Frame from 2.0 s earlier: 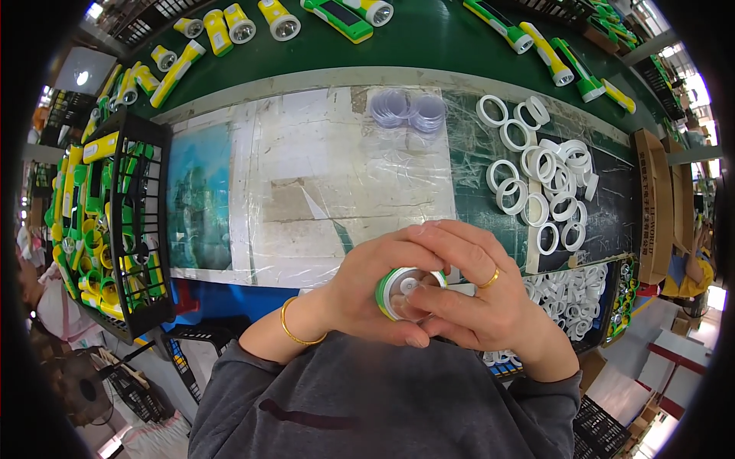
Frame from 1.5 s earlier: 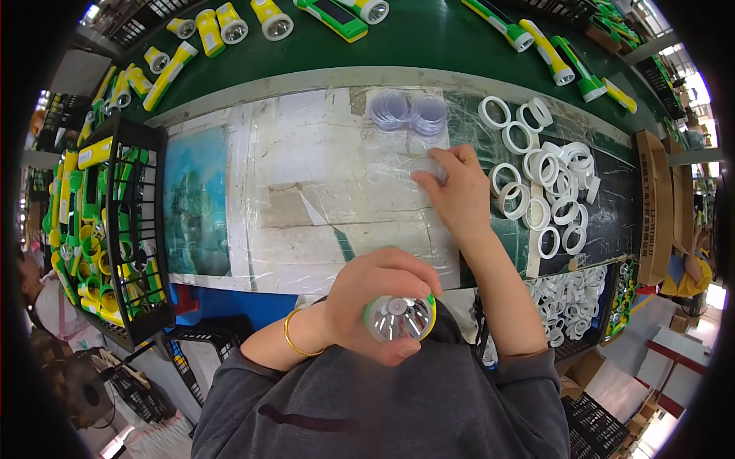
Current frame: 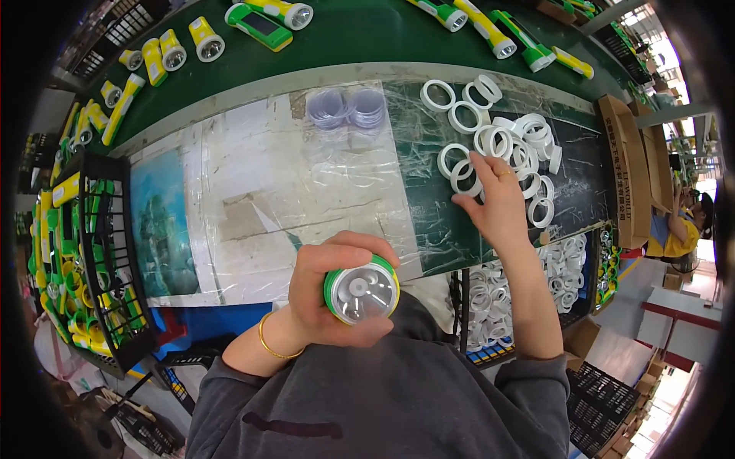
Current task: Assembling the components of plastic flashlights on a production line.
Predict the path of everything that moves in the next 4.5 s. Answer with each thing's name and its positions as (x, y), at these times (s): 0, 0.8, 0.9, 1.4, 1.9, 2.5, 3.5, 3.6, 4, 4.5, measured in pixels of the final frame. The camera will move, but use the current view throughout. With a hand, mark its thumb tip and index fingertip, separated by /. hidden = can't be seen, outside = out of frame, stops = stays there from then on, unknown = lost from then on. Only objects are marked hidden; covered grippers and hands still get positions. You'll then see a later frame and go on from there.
green and yellow flashlight: (361, 293) (368, 294) (372, 292) (378, 286) (373, 280) (374, 282) (302, 33) (307, 18) outside outside
white plastic ring: (466, 177) (397, 300) (375, 298) (355, 296) (350, 288) (359, 289) (268, 11) outside hidden hidden
clear plastic lens: (365, 294) (373, 295) (373, 293) (375, 286) (377, 280) (377, 283) hidden hidden hidden hidden
left hand: (390, 335)/(366, 256) (402, 334)/(379, 256) (403, 349)/(379, 256) (402, 327)/(394, 259) (403, 285)/(376, 242) (399, 279)/(370, 238) (289, 10)/(295, 7) outside (87, 184)/(77, 181) (60, 203)/(41, 196)
right hand: (467, 194)/(475, 154) (411, 332)/(392, 272) (408, 335)/(365, 303) (385, 336)/(345, 287) (358, 351)/(358, 248) (366, 320)/(362, 246) (465, 174)/(436, 182) (451, 189)/(427, 196) (434, 224)/(420, 229) (399, 263)/(388, 257)

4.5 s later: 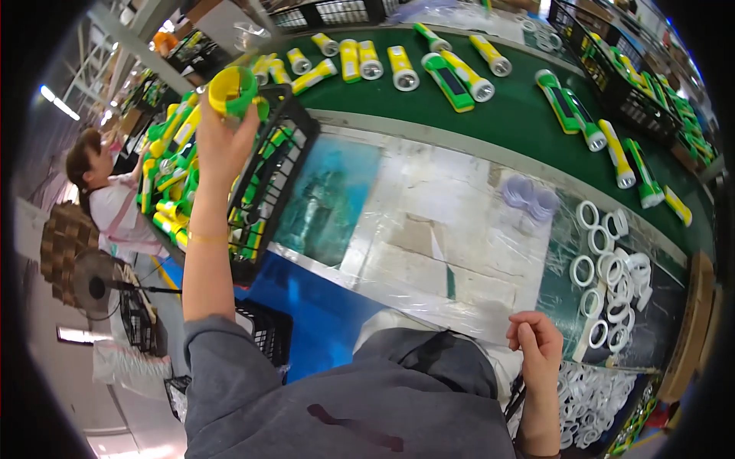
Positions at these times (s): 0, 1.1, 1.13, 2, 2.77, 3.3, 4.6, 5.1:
green and yellow flashlight: (235, 90) (504, 322) (505, 323) (492, 333) (497, 333) (500, 340) (487, 349) (491, 353)
white plastic ring: (582, 271) (582, 271) (582, 271) (582, 271) (582, 271) (582, 271) (507, 344) (504, 344)
clear plastic lens: hidden hidden hidden hidden (554, 294) (522, 331) hidden hidden
left hand: (258, 111)/(238, 89) (517, 366)/(538, 290) (517, 367)/(539, 292) (510, 349)/(534, 301) (512, 359)/(530, 298) (521, 367)/(542, 305) (501, 372)/(526, 322) (513, 359)/(526, 325)
right hand: (522, 324)/(515, 317) (525, 336)/(533, 320) (523, 337)/(530, 321) (536, 319)/(539, 303) (562, 274)/(561, 276) (531, 324)/(542, 315) (529, 360)/(512, 324) (505, 358)/(507, 308)

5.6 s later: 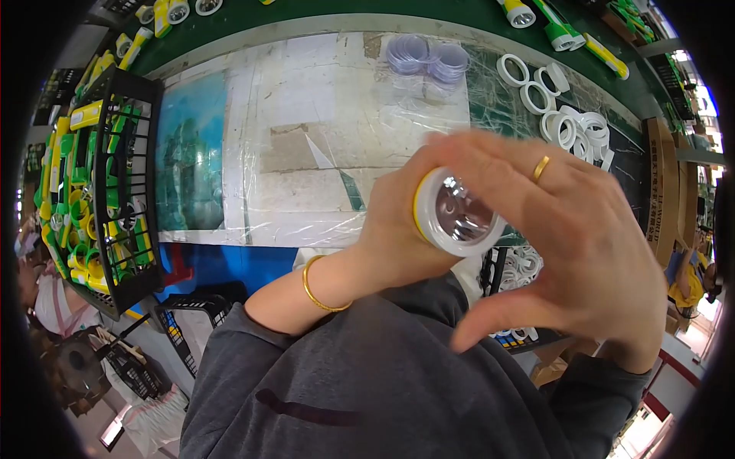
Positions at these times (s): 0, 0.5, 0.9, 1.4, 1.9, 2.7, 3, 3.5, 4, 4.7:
green and yellow flashlight: (452, 210) (453, 231) (459, 232) (442, 200) (428, 225) outside outside stops
green and yellow flashlight: hidden hidden hidden hidden hidden hidden hidden (90, 198) hidden (487, 167)
white plastic ring: (461, 211) (467, 238) (478, 236) (454, 203) (449, 193) outside hidden hidden hidden hidden
clear plastic lens: (463, 211) (464, 234) (472, 234) (452, 202) (446, 179) hidden hidden hidden hidden hidden
left hand: (488, 233)/(470, 169) (488, 248)/(480, 192) (487, 241)/(479, 189) (485, 226)/(461, 169) (459, 273)/(480, 218) outside outside (100, 176)/(109, 177) unknown
right hand: (454, 299)/(462, 169) (466, 315)/(507, 212) (483, 325)/(507, 174) (460, 261)/(449, 153) (475, 215)/(412, 118) (530, 121)/(541, 75) (484, 196)/(488, 156) (409, 240)/(404, 221) (436, 231)/(437, 195) (510, 237)/(530, 170)

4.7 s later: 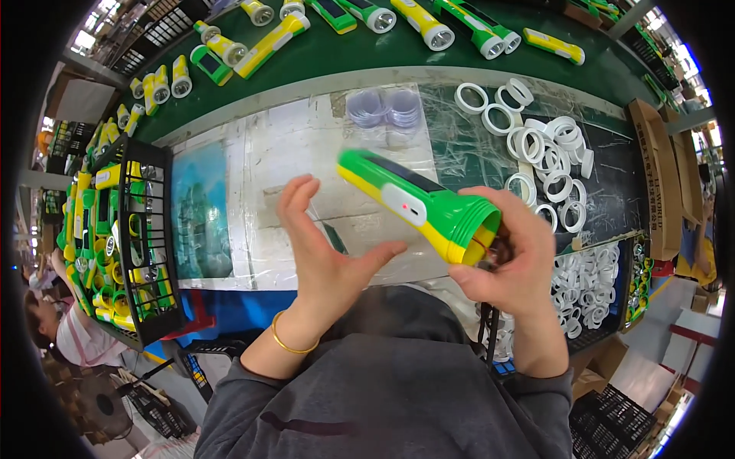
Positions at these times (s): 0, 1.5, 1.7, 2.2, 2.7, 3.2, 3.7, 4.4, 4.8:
green and yellow flashlight: (423, 204) (409, 275) (408, 279) (388, 293) (393, 291) (388, 292) (410, 289) (418, 296) (412, 282)
white plastic ring: (519, 189) (519, 189) (519, 189) (519, 189) (519, 189) (519, 189) (519, 189) (521, 191) (463, 243)
clear plastic lens: hidden hidden hidden (400, 154) (413, 175) (421, 190) (420, 280) (420, 297) (417, 282)
left hand: (389, 238)/(337, 180) (428, 326)/(432, 234) (433, 320)/(431, 237) (408, 328)/(415, 265) (412, 328)/(414, 257) (412, 327)/(406, 257) (436, 333)/(424, 249) (437, 335)/(437, 258) (435, 326)/(425, 243)
right hand: (450, 262)/(470, 197) (419, 312)/(419, 273) (432, 298)/(430, 276) (401, 163)/(405, 148) (411, 189)/(411, 171) (417, 197)/(424, 172) (426, 276)/(415, 229) (520, 205)/(532, 170) (481, 261)/(463, 205)

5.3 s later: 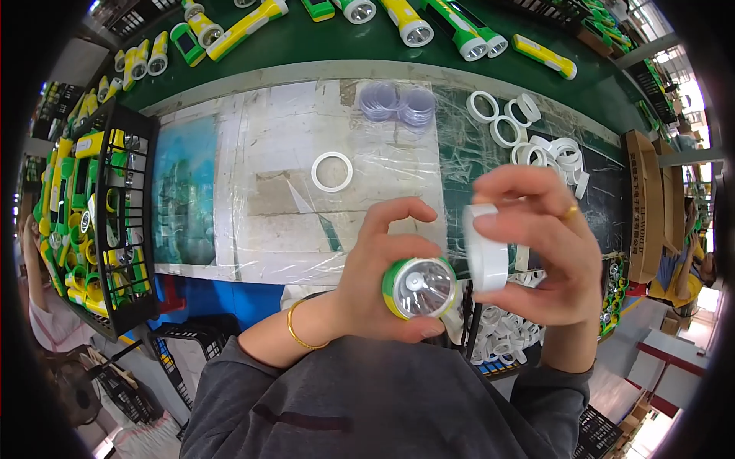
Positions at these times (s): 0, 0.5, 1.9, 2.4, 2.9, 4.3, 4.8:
green and yellow flashlight: (418, 288) (425, 301) (432, 286) (428, 264) (429, 261) (407, 312) (383, 216)
white plastic ring: (486, 248) (443, 305) (439, 288) (436, 272) (437, 260) (424, 242) (425, 211)
clear plastic lens: (424, 288) hidden (441, 284) (436, 257) (439, 255) (427, 232) hidden
left hand: (445, 329)/(438, 247) (447, 330)/(454, 267) (458, 288)/(447, 243) (457, 270)/(439, 226) (461, 280)/(443, 229) (445, 301)/(454, 241) (401, 247)/(390, 184)
right hand: (477, 295)/(478, 219) (463, 325)/(432, 290) (438, 323)/(459, 240) (435, 351)/(447, 213) (428, 332)/(459, 241) (424, 262)/(401, 196) (431, 251)/(410, 172)

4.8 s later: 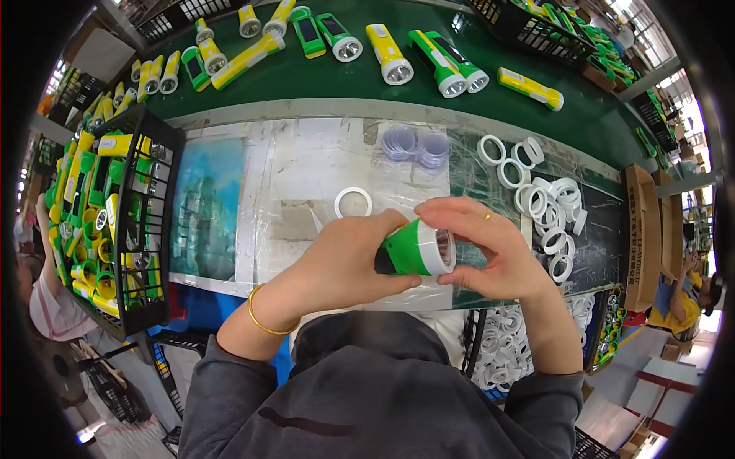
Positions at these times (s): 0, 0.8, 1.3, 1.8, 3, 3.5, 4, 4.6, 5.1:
green and yellow flashlight: (402, 251) (361, 143) (344, 122) (275, 46) (277, 39) stops
green and yellow flashlight: hidden hidden hidden hidden hidden hidden (33, 274) (39, 255) hidden
white plastic ring: (436, 248) (407, 109) (382, 90) (298, 12) hidden hidden hidden hidden hidden
white plastic ring: (353, 203) (353, 203) (353, 203) (353, 203) hidden (469, 222) (464, 232) stops
left hand: (414, 278)/(407, 223) (380, 142)/(368, 106) (371, 124)/(350, 102) (272, 54)/(267, 28) (113, 212)/(99, 201) (49, 256)/(35, 282) (54, 264)/(56, 276) unknown
right hand: (440, 283)/(427, 215) (438, 120)/(442, 73) (458, 141)/(444, 123) (479, 238)/(471, 213) (442, 231)/(442, 204) (445, 246)/(449, 217) (426, 263)/(427, 230) (401, 278)/(396, 246) (306, 288)/(282, 259)

